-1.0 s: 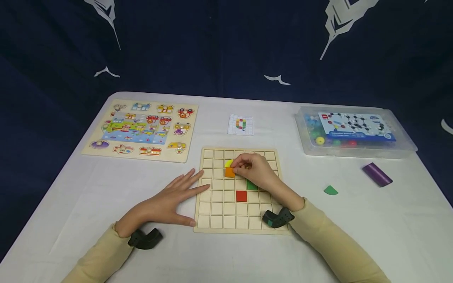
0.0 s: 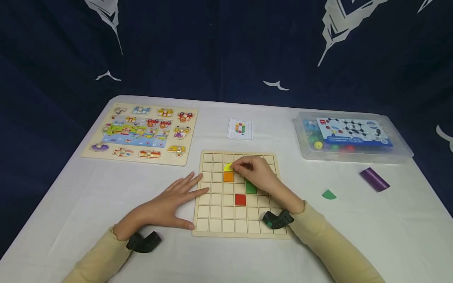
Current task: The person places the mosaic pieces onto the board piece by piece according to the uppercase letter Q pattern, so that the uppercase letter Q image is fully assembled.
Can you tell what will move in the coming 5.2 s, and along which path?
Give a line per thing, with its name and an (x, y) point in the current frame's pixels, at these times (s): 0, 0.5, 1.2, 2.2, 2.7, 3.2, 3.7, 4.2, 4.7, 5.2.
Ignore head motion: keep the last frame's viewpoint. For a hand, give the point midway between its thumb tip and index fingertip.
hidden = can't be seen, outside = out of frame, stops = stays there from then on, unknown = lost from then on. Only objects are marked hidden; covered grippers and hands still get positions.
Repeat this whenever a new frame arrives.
orange square tile: (298, 208) (298, 208) (298, 208) (283, 192) (249, 167) (231, 180) (231, 182) (230, 188) stops
right hand: (238, 168) (281, 166) (302, 208) (291, 189) (258, 165) (241, 176) (239, 179) (237, 185) stops

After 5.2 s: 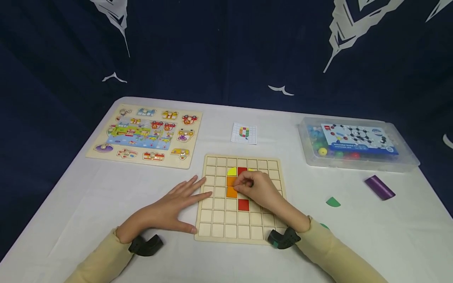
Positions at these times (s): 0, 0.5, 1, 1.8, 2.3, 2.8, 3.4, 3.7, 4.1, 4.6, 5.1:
green quarter-circle tile: (333, 202) (333, 202) (333, 202) (332, 201) (334, 200) (307, 189) (248, 188) (238, 193) (233, 197) (233, 201) (232, 202)
right hand: (240, 189) (240, 187) (282, 174) (338, 199) (340, 200) (311, 186) (252, 185) (242, 192) (236, 195) (235, 198) (237, 200)

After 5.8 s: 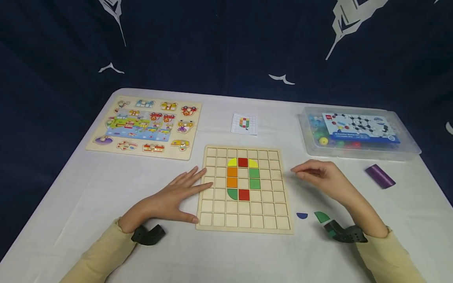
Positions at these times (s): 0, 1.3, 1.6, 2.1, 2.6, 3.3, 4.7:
green quarter-circle tile: (322, 217) (324, 215) (317, 197) (275, 182) (258, 189) (255, 196) (255, 196)
right hand: (299, 174) (326, 216) (320, 196) (283, 181) (267, 190) (263, 195) (310, 210)

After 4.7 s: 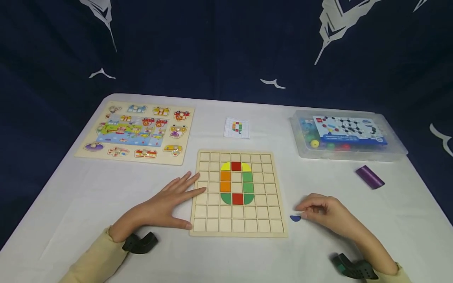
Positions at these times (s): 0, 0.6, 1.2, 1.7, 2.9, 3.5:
blue semicircle tile: (296, 218) (294, 213) (271, 191) (262, 200) (249, 210) (249, 211)
right hand: (302, 212) (298, 213) (276, 192) (266, 200) (255, 214) (254, 215)

